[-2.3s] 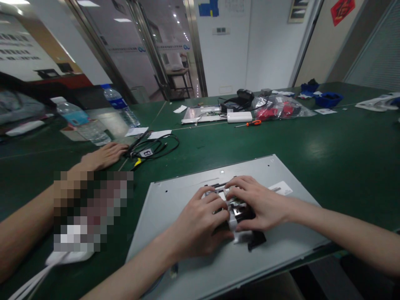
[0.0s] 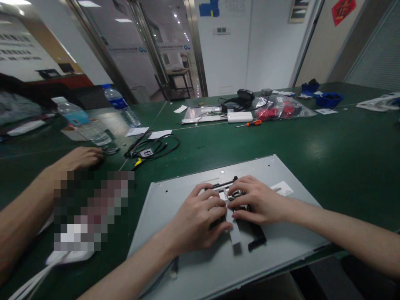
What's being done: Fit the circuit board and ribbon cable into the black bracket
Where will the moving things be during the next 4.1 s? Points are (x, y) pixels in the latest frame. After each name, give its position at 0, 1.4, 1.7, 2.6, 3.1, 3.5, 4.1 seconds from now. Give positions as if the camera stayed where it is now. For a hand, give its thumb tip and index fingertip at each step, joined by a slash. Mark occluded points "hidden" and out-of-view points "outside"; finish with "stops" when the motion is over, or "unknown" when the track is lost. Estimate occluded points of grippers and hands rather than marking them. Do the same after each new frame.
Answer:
gray metal display panel: (230, 224) (230, 224) (230, 224) (234, 230) (297, 199) (340, 176) (387, 157)
black bracket with circuit board: (234, 208) (234, 208) (233, 208) (238, 225) stops
left hand: (232, 224)/(230, 217) (224, 216)/(216, 221) (207, 199)/(193, 210) outside/(124, 268) (230, 289)/(219, 238) (235, 295)/(229, 248) (238, 293)/(231, 250)
right hand: (234, 216)/(230, 212) (237, 196)/(232, 193) (240, 182)/(237, 181) outside (218, 231)/(218, 221) (286, 199)/(288, 194) (363, 183)/(360, 183)

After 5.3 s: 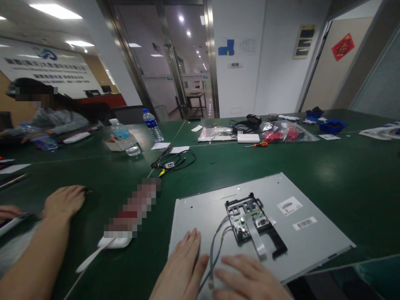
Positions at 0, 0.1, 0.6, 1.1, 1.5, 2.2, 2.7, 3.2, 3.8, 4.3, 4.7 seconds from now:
gray metal display panel: (250, 229) (248, 229) (234, 228) (229, 227) stops
black bracket with circuit board: (249, 218) (249, 218) (249, 218) (232, 212) (230, 212) (233, 214) stops
white flat ribbon cable: (256, 237) (256, 237) (256, 237) (256, 237) (224, 220) (227, 224) stops
left hand: (201, 259)/(199, 235) (198, 254)/(193, 231) (194, 230)/(180, 216) (227, 211)/(227, 203) (228, 209)/(227, 206) (229, 210)/(228, 211) (228, 209)/(228, 212) (229, 210)/(228, 212) (229, 216)/(227, 214) (229, 222)/(228, 216) (228, 218)/(229, 213)
right hand: (229, 299)/(220, 282) (256, 266)/(247, 245) (287, 241)/(288, 216) (279, 234)/(281, 215) (237, 209)/(238, 208) (235, 225)/(234, 213) (235, 226)/(230, 207) (234, 228)/(227, 202) stops

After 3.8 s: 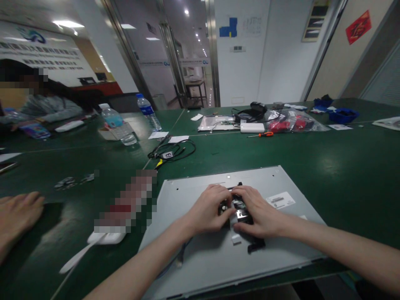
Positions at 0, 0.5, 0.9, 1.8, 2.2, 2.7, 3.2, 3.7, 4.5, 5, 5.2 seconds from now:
left hand: (233, 212)/(230, 210) (233, 220)/(232, 212) (232, 214)/(233, 208) (234, 214)/(232, 210) (235, 215)/(233, 211) (234, 215)/(231, 213) (235, 218)/(233, 212) (241, 233)/(238, 210) (243, 240)/(241, 207) (242, 237)/(241, 207) (240, 232)/(241, 207)
right hand: (237, 227)/(231, 196) (238, 227)/(231, 197) (237, 226)/(230, 197) (239, 226)/(231, 196) (239, 226)/(231, 196) (236, 229)/(229, 199) (240, 226)/(231, 199) (239, 227)/(231, 196) (240, 229)/(240, 227) (238, 227)/(236, 224) (240, 225)/(236, 221)

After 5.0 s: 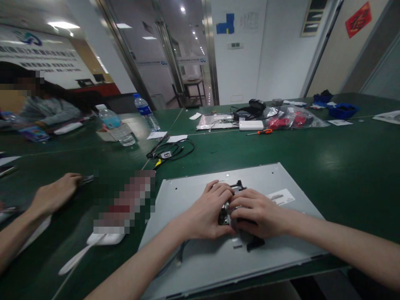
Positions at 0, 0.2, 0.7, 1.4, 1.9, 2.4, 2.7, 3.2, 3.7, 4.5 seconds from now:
left hand: (240, 236)/(239, 206) (237, 231)/(238, 206) (236, 231)/(237, 207) (238, 229)/(233, 209) (239, 229)/(232, 210) (240, 231)/(234, 208) (240, 234)/(238, 206) (240, 226)/(233, 210) (236, 227)/(235, 209) (237, 231)/(239, 205)
right hand: (236, 225)/(234, 223) (237, 224)/(233, 220) (239, 219)/(233, 213) (239, 217)/(234, 209) (237, 218)/(232, 215) (236, 220)/(232, 220) (237, 223)/(233, 218) (237, 224)/(235, 214) (240, 227)/(233, 212) (240, 225)/(232, 210)

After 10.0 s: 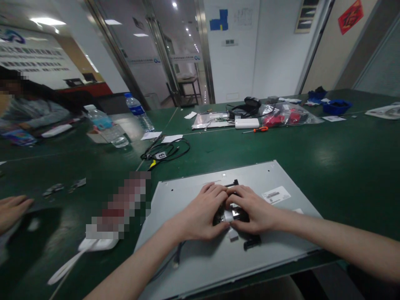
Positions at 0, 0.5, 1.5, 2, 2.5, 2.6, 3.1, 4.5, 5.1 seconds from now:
left hand: (229, 226)/(234, 206) (227, 227)/(234, 208) (227, 230)/(233, 210) (226, 225)/(232, 212) (226, 216)/(231, 210) (226, 215)/(231, 210) (226, 215)/(229, 211) (223, 217)/(228, 211) (226, 223)/(230, 212)
right hand: (235, 226)/(227, 210) (236, 226)/(230, 210) (236, 228)/(230, 223) (235, 236)/(232, 233) (235, 239)/(232, 236) (236, 239)/(231, 237) (237, 239)/(230, 237) (239, 251)/(233, 248) (239, 239)/(238, 238)

